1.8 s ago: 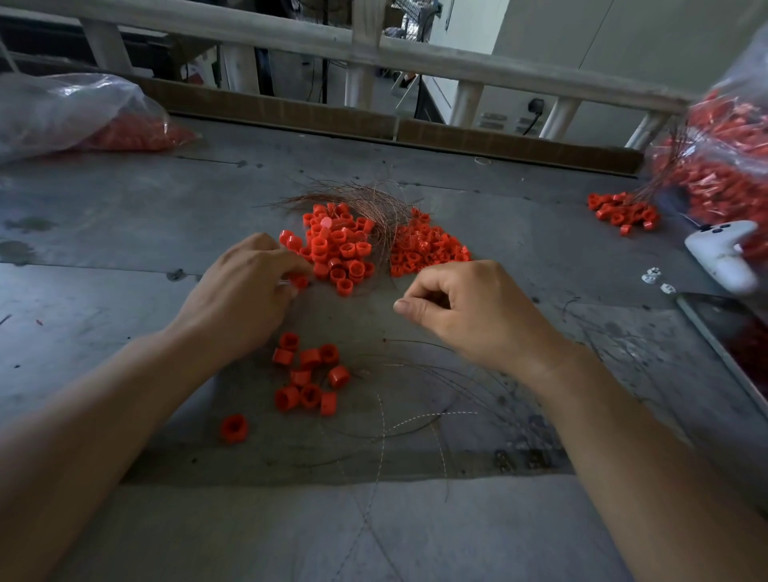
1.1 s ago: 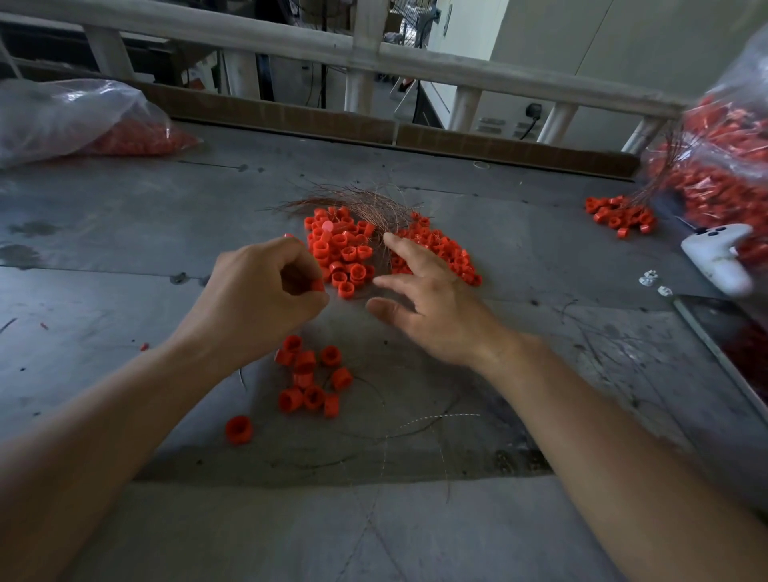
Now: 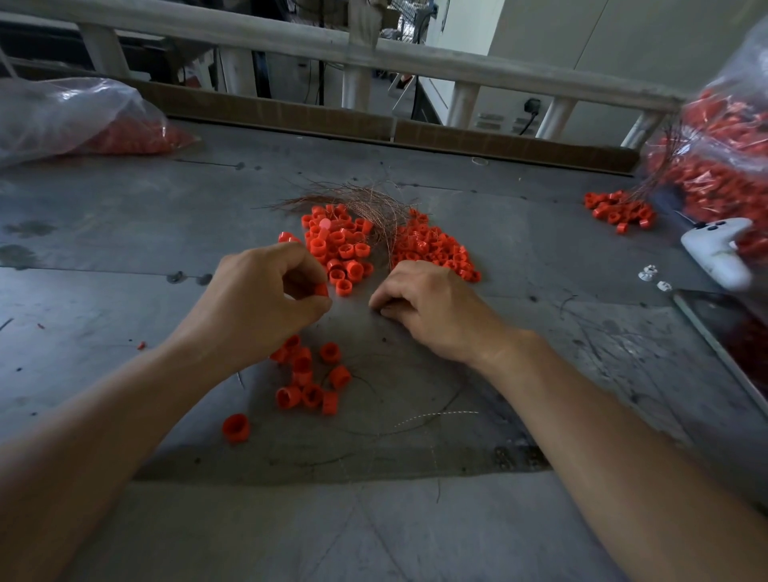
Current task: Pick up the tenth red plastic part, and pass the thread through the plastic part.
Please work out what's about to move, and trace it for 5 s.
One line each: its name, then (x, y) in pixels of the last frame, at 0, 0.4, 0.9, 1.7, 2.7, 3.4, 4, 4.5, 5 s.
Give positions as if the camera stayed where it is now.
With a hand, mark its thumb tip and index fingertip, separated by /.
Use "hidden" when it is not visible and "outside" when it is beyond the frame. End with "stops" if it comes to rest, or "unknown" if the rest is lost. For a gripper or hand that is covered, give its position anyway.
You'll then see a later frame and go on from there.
red plastic cap: (320, 289) (323, 290) (322, 291) (321, 288) (330, 298) (329, 297) (330, 297) (346, 325) (345, 318)
left hand: (330, 299)/(333, 289) (334, 300)/(337, 291) (333, 302)/(336, 291) (333, 299)/(340, 280) (338, 309)/(350, 293) (336, 307)/(348, 291) (339, 309)/(349, 293) (353, 334)/(365, 322) (355, 327)/(367, 319)
right hand: (380, 305)/(366, 300) (384, 296)/(363, 269) (379, 302)/(380, 300) (402, 287)/(384, 284) (366, 325)/(354, 314) (373, 318)/(365, 317) (406, 281)/(372, 257) (402, 283)/(361, 250) (391, 279)/(383, 262)

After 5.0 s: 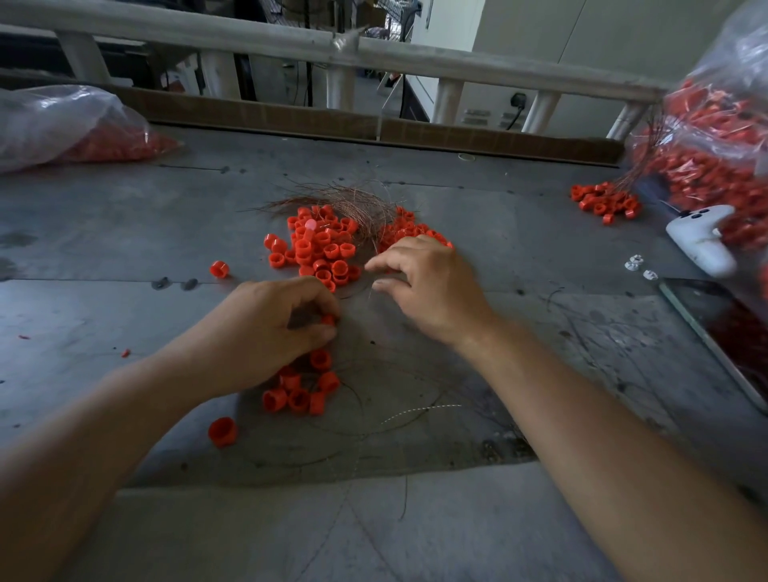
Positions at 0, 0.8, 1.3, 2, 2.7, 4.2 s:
red plastic cap: (328, 319) (339, 316) (328, 275) (325, 268) (334, 270) (336, 278)
left hand: (338, 329)/(348, 320) (346, 328)/(369, 303) (333, 313)/(345, 270) (326, 299)/(343, 265) (316, 297)/(350, 258) (322, 305)/(355, 272)
right hand: (375, 279)/(366, 261) (352, 287)/(348, 280) (372, 255)/(371, 261) (368, 258)/(364, 263) (370, 269)/(369, 278) (445, 261)/(436, 257)

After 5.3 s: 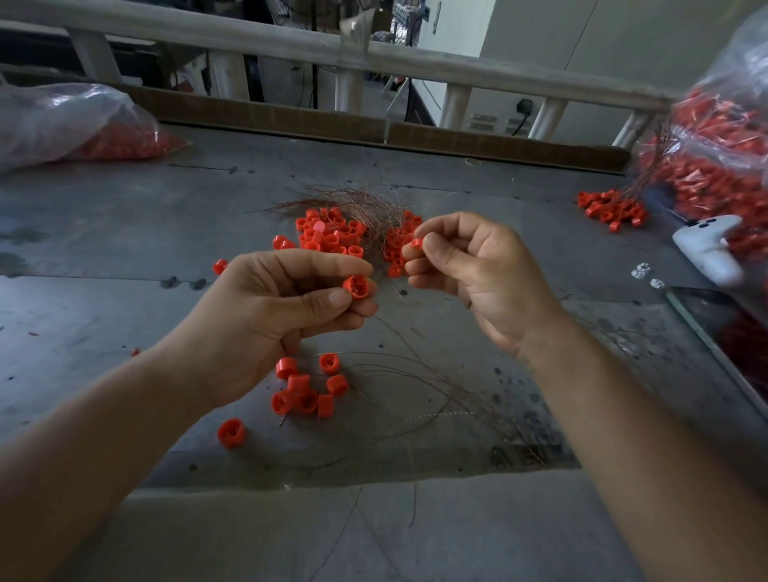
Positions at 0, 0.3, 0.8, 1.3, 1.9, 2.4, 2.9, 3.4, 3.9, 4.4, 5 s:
red plastic cap: (358, 287) (353, 282) (352, 282) (352, 283) (353, 284) (351, 289) (355, 295) (359, 299) (368, 313) (367, 313) hidden
thin twisted wire: (415, 353) (410, 351) (408, 352) (407, 353) (401, 355) (398, 357) (398, 364) (399, 368) (418, 387) (422, 394) (399, 377)
small red plastic insert: (418, 242) (396, 252) (392, 255) (397, 257) (376, 267) (361, 287) (363, 294) (366, 299) (373, 312) hidden hidden
left hand: (344, 311)/(372, 279) (340, 302)/(372, 277) (339, 302)/(366, 284) (340, 303)/(362, 283) (342, 303)/(373, 279) (348, 307)/(371, 288) (352, 314)/(375, 291) (355, 320)/(380, 299) (368, 334)/(386, 285) (372, 340)/(379, 242) (375, 315)/(387, 264)
right hand: (418, 242)/(413, 236) (398, 251)/(381, 242) (393, 257)/(382, 251) (391, 265)/(375, 247) (369, 284)/(362, 256) (354, 301)/(346, 267) (357, 305)/(355, 276) (361, 308)/(356, 276) (351, 326)/(333, 304) (347, 325)/(349, 326) (337, 327)/(330, 272)

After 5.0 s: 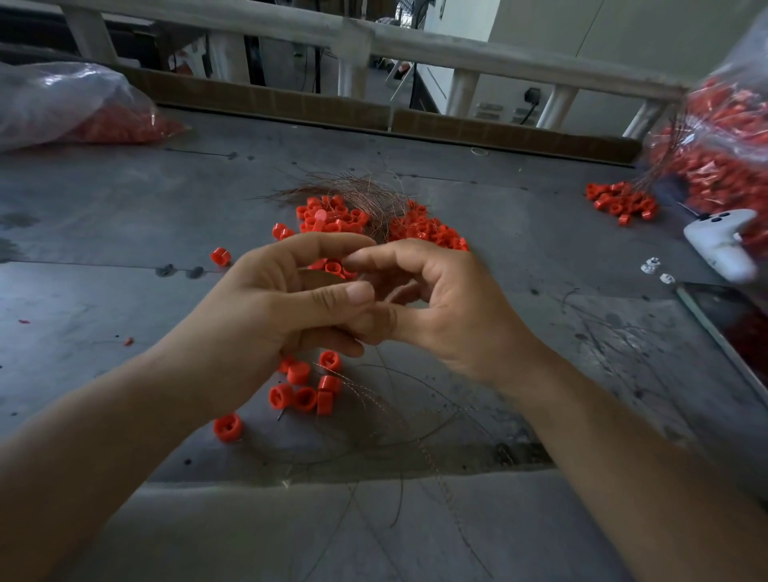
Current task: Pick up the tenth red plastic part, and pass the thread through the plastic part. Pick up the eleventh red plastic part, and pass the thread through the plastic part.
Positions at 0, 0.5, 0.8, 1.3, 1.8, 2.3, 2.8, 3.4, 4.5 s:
thin twisted wire: (402, 372) (371, 288) (355, 307) (330, 282) (388, 425) stops
red plastic cap: hidden hidden hidden hidden (286, 250) (282, 258) (277, 268) (296, 280) (305, 284)
left hand: (379, 306)/(392, 253) (332, 281)/(350, 237) (331, 318)/(347, 280) (297, 277)/(311, 273) (278, 271)/(294, 226) (284, 275)/(304, 261) (298, 275)/(301, 245) (314, 293)/(320, 274) (322, 300)/(333, 279)
right hand: (338, 319)/(331, 261) (371, 288)/(364, 289) (367, 310)/(365, 314) (353, 353)/(348, 348) (386, 297)/(390, 303) (402, 270)/(406, 280) (367, 288)/(355, 269) (370, 291)/(375, 291) (377, 280)/(376, 287)

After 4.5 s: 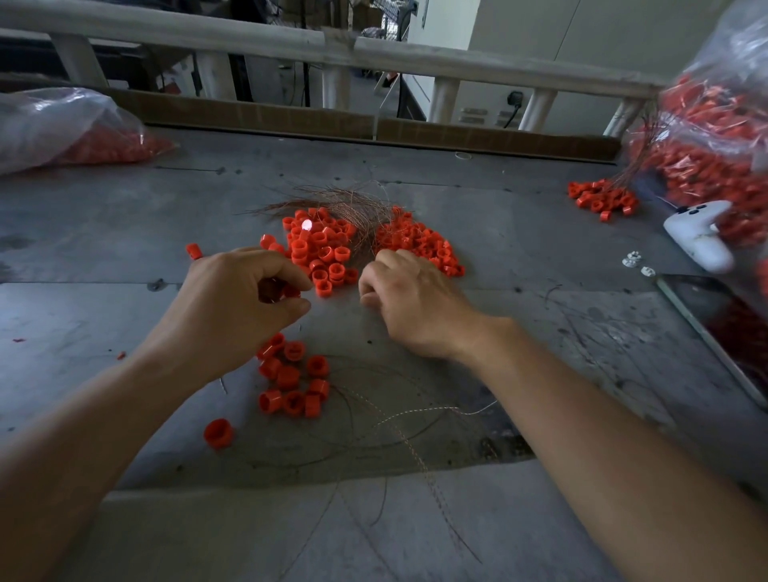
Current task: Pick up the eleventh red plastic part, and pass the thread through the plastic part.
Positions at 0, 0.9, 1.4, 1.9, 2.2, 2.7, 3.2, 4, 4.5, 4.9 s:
red plastic cap: (289, 290) hidden hidden hidden hidden (238, 231) hidden hidden (313, 288) (327, 287)
thin twisted wire: hidden (336, 279) (340, 265) (339, 258) (335, 249) (329, 228) (384, 222) (340, 287) (378, 253) (352, 272)
left hand: (308, 305)/(316, 284) (327, 294)/(335, 305) (313, 267)/(323, 284) (297, 258)/(314, 275) (296, 249)/(303, 263) (236, 207)/(246, 222) (286, 254)/(300, 269) (320, 283)/(334, 299) (332, 320)/(338, 284) (337, 323)/(338, 277)
right hand: (361, 284)/(361, 290) (330, 294)/(335, 286) (359, 270)/(355, 271) (376, 262)/(369, 227) (360, 259)/(355, 253) (387, 239)/(385, 242) (476, 191)/(472, 194) (346, 288)/(345, 277) (410, 204)/(403, 197) (364, 261)/(360, 262)

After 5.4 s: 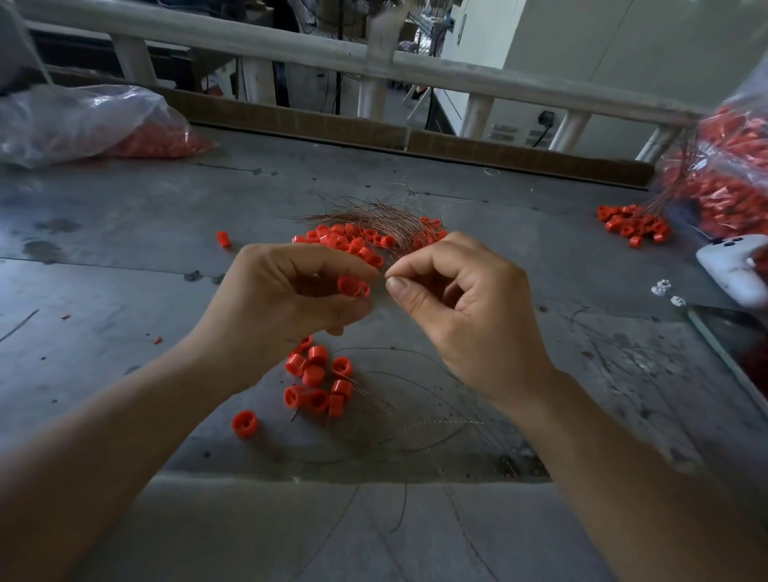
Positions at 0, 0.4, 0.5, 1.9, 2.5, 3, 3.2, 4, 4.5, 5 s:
red plastic cap: (352, 286) (372, 286) (368, 288) (364, 269) (365, 272) (366, 273) (368, 276) (371, 280) (373, 283) (370, 290)
thin twisted wire: (377, 280) (385, 292) (383, 294) (385, 305) (386, 321) (400, 323) (392, 327) (396, 335) (396, 338) (390, 346)
small red plastic insert: hidden hidden hidden hidden hidden hidden hidden (470, 286) (475, 270) (415, 272)
left hand: (377, 313)/(391, 276) (377, 316)/(396, 272) (381, 316)/(391, 279) (353, 291)/(375, 257) (358, 292)/(382, 272) (354, 293)/(382, 277) (357, 294)/(381, 276) (359, 299)/(378, 279) (361, 300)/(379, 281) (363, 306)/(380, 289)
right hand: (387, 275)/(381, 277) (384, 276)/(380, 281) (381, 281)/(376, 285) (389, 272)/(370, 268) (370, 309)/(402, 277) (454, 271)/(455, 277) (442, 296)/(444, 284) (466, 293)/(466, 278) (462, 279)/(460, 258) (402, 285)/(399, 259)

